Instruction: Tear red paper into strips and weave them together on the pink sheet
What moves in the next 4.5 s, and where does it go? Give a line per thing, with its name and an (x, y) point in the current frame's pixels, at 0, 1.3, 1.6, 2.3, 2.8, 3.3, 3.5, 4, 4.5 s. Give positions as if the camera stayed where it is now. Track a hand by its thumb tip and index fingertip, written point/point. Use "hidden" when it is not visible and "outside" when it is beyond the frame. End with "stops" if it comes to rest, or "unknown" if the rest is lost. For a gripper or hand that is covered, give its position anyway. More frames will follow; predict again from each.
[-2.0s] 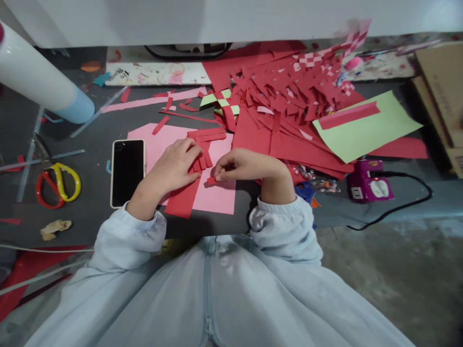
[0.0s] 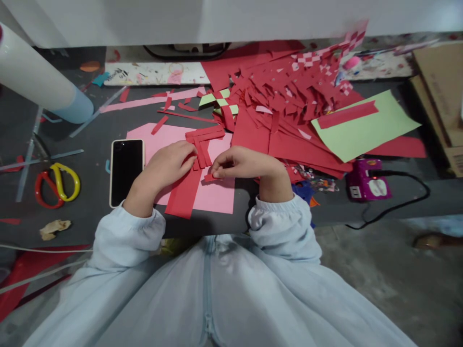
narrow folded red paper strip: (210, 177) (208, 172) (201, 167) (210, 166) (207, 165) (210, 169) stops
left hand: (194, 158)/(195, 159) (188, 155)/(192, 160) (187, 164)/(192, 165) (195, 167)/(193, 164) (193, 167)/(192, 165) (194, 167)/(193, 164) (194, 169)/(193, 163) (198, 166)/(194, 164) (197, 165)/(195, 164)
right hand: (216, 177)/(213, 180) (199, 166)/(206, 161) (198, 163)/(205, 160) (216, 148)/(226, 155) (210, 175)/(217, 163) (206, 160)/(218, 166) (207, 160)/(218, 165) (206, 153)/(220, 163) (200, 156)/(211, 161)

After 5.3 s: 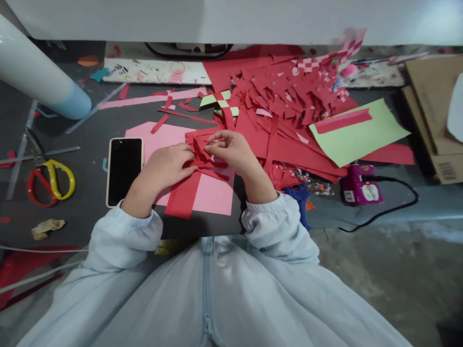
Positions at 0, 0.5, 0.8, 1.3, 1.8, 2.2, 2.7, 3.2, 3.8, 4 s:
right hand: (203, 149)/(208, 145) (211, 154)/(211, 153) (215, 160)/(210, 155) (215, 158)/(214, 158) (209, 173)/(212, 165) (211, 169)/(213, 166) (216, 154)/(212, 158) (214, 153)/(208, 155) (215, 166)/(214, 168) (216, 163)/(213, 166)

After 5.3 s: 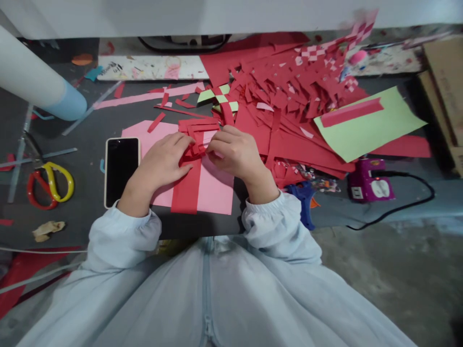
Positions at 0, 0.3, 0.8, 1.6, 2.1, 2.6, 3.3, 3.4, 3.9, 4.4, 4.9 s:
left hand: (189, 163)/(194, 146) (189, 157)/(195, 143) (187, 158)/(194, 140) (191, 159)/(192, 152) (188, 158)/(188, 153) (186, 158)/(191, 148) (184, 157)/(187, 156) (185, 156)/(185, 158) (185, 159)/(184, 162) (182, 152)/(176, 155) (177, 146)/(186, 144)
right hand: (211, 148)/(209, 155) (211, 150)/(209, 157) (208, 150)/(206, 157) (204, 151)/(201, 154) (203, 151)/(198, 151) (202, 149)/(199, 151) (203, 147)/(200, 153) (203, 147)/(201, 153) (203, 146)/(199, 151) (198, 149)/(197, 153) (198, 149)/(197, 153)

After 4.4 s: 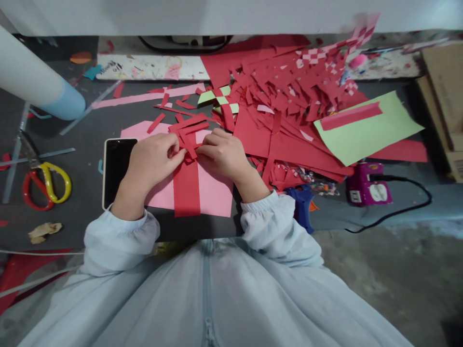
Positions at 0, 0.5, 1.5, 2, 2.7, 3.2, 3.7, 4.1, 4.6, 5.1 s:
narrow folded red paper strip: (195, 152) (193, 151) (192, 151) (192, 151) (195, 146) (194, 145) stops
left hand: (182, 153)/(175, 157) (177, 148)/(186, 145) (187, 159)/(186, 155) (182, 152)/(185, 150) (185, 157)/(185, 150) (184, 159)/(181, 164) (173, 155)/(180, 152) (188, 158)/(186, 147) (194, 158)/(187, 145) (193, 154)/(185, 145)
right hand: (198, 151)/(197, 155) (198, 151)/(197, 155) (195, 152)/(192, 151) (190, 160)/(195, 152) (201, 144)/(197, 144) (199, 145)/(196, 147) (199, 144)/(197, 146) (198, 143)/(196, 145) (195, 142)/(193, 143) (195, 142)/(193, 143)

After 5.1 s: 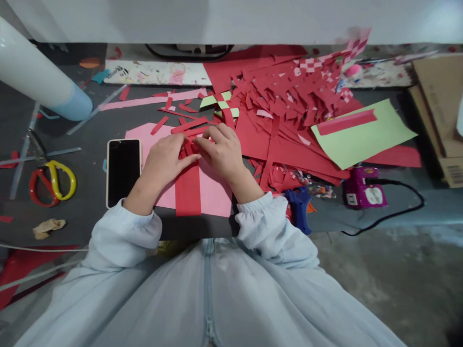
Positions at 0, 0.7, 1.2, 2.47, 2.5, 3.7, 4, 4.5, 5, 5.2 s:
narrow folded red paper strip: (193, 146) (195, 145) (189, 152) hidden hidden (194, 155) (194, 155) (194, 155) (191, 157) (189, 156)
left hand: (195, 155)/(188, 147) (183, 147)/(182, 151) (182, 147)/(182, 148) (182, 148)/(181, 152) stops
right hand: (197, 144)/(194, 145) (199, 143)/(195, 141) (189, 158)/(189, 156) (189, 152)/(192, 153) (189, 152)/(192, 152) (200, 154)/(195, 162) (203, 151)/(196, 161) (201, 153)/(198, 162) (196, 155)/(194, 164) (193, 158)/(192, 166)

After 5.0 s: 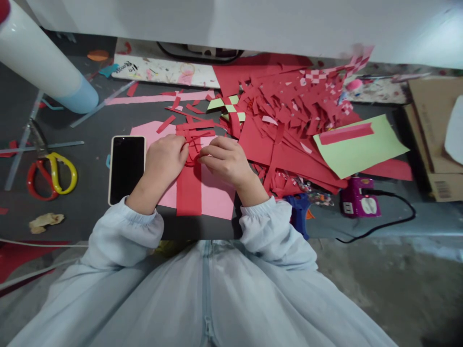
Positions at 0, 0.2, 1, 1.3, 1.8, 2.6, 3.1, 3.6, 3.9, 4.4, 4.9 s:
woven red paper strips: (194, 137) (194, 137) (192, 138) (192, 136) (192, 135) (193, 137) (191, 137) (196, 136) (197, 137) (195, 137) (200, 148)
narrow folded red paper strip: (197, 157) (194, 156) (194, 154) (194, 153) (189, 156) (188, 169) (195, 166) (196, 166) (196, 170) (199, 167) (214, 157)
left hand: (186, 145)/(184, 151) (186, 146)/(185, 152) (185, 146)/(185, 150) (184, 143)/(184, 146) (179, 139)/(180, 140) (177, 153)/(178, 148) (172, 139)/(177, 134) (185, 144)/(189, 137) (185, 146)/(189, 139) (183, 132)/(187, 116) (192, 143)/(191, 142)
right hand: (202, 156)/(199, 165) (199, 158)/(197, 166) (199, 154)/(199, 164) (199, 151)/(198, 161) (197, 154)/(193, 159) (198, 166)/(198, 171) (206, 164)/(204, 166) (204, 167)/(197, 162) (203, 171)/(198, 169) (209, 165)/(206, 166) (226, 157)/(226, 158)

